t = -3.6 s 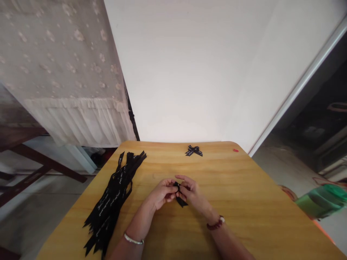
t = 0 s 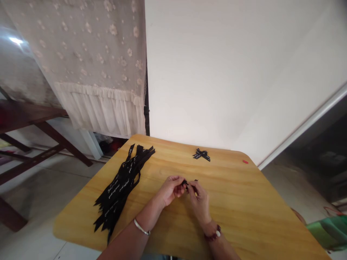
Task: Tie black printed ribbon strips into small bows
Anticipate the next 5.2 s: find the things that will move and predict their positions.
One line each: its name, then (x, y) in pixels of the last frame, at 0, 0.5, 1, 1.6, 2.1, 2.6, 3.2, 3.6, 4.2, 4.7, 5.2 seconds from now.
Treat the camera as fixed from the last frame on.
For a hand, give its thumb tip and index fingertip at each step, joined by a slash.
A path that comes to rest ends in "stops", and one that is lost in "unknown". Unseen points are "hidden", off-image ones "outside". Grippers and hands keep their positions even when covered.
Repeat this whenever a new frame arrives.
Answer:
left hand: (183, 177)/(185, 182) (185, 180)/(183, 185) (187, 187)/(185, 185) (186, 184)/(187, 189) (183, 176)/(186, 182) (185, 180)/(184, 182) (181, 179)/(183, 180) (184, 183)/(183, 186) (190, 185)/(190, 179) (187, 180)/(187, 180) (185, 176)/(182, 180)
right hand: (190, 186)/(186, 187) (189, 185)/(188, 187) (188, 185)/(188, 187) (188, 188)/(181, 190) (189, 186)/(186, 187) (188, 185)/(187, 187) (189, 185)/(188, 185) (190, 184)/(192, 185) (193, 182)/(196, 183) (193, 180)/(195, 184) (191, 181)/(193, 185)

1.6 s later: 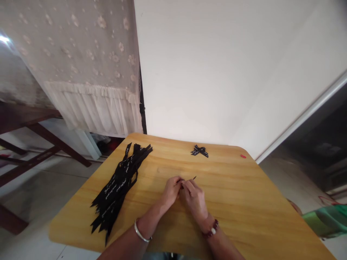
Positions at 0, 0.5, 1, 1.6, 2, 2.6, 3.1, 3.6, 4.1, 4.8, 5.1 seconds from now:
black printed ribbon strip: (182, 183) (184, 182) (181, 183) (180, 181) (185, 181) (187, 180) (186, 180) (184, 182) (187, 178) (185, 179) (184, 181)
left hand: (184, 181)/(185, 186) (180, 174)/(183, 179) (183, 178)/(182, 180) (179, 176)/(180, 178) (182, 180)/(181, 183) (187, 182)/(187, 176) (185, 177)/(184, 177) (182, 174)/(180, 178) (184, 175)/(186, 177) (186, 181)/(186, 178) (184, 178)/(181, 179)
right hand: (186, 186)/(179, 188) (187, 183)/(184, 184) (186, 183)/(185, 185) (187, 183)/(185, 183) (187, 181)/(190, 182) (191, 179)/(193, 180) (191, 178)/(192, 181) (188, 178)/(191, 182) (192, 177)/(194, 180) (189, 177)/(189, 182) (189, 178)/(187, 182)

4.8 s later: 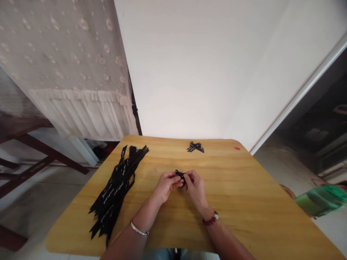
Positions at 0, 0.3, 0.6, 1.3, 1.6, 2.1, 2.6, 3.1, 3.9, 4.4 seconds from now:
black printed ribbon strip: (181, 176) (180, 178) (179, 178) (183, 183) (181, 176) (182, 178) (178, 177) (177, 178) (182, 177) (185, 172)
left hand: (183, 178)/(182, 175) (180, 175)/(178, 176) (179, 173)/(179, 176) (187, 187)/(186, 186) (182, 178)/(180, 172) (179, 172)/(179, 174) (177, 171)/(178, 174) (177, 171)/(175, 176) (179, 175)/(178, 176) (174, 170)/(174, 170)

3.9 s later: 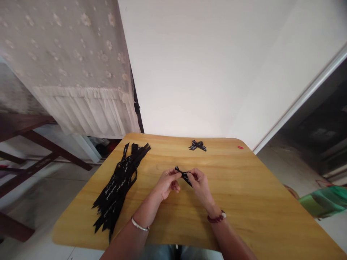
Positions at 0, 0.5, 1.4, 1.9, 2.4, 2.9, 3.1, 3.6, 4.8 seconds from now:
left hand: (181, 173)/(180, 174) (176, 168)/(176, 168) (181, 173)/(180, 171) (181, 173)/(178, 172) (180, 170)/(180, 172) (177, 167)/(175, 165) (176, 168)/(176, 165) (184, 177)/(182, 176) (184, 179)/(183, 174)
right hand: (188, 173)/(188, 177) (189, 172)/(190, 176) (190, 172)/(191, 166) (189, 171)/(186, 176) (185, 173)/(187, 179) (187, 172)/(188, 177) (188, 172)/(188, 174) (185, 174)/(185, 177) (187, 173)/(186, 177)

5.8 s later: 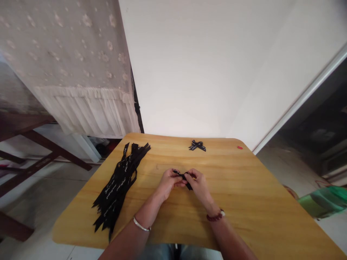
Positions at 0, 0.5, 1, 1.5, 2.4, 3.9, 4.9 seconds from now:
black printed ribbon strip: (183, 177) (182, 177) (183, 177) (183, 175) (184, 177) (187, 171) (183, 175)
left hand: (184, 177)/(179, 173) (180, 172)/(178, 172) (180, 171)/(180, 172) (181, 173)/(182, 173) (184, 178)/(182, 173) (179, 171)/(180, 170) (182, 175)/(182, 173)

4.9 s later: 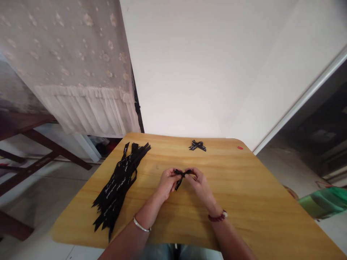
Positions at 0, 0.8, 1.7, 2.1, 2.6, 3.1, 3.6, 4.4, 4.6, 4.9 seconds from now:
right hand: (186, 175)/(186, 172) (186, 174)/(186, 178) (186, 174)/(185, 175) (189, 169)/(188, 173) (188, 172)/(189, 168) (193, 167)/(190, 177) (190, 171)/(189, 173) (186, 174)/(187, 176) stops

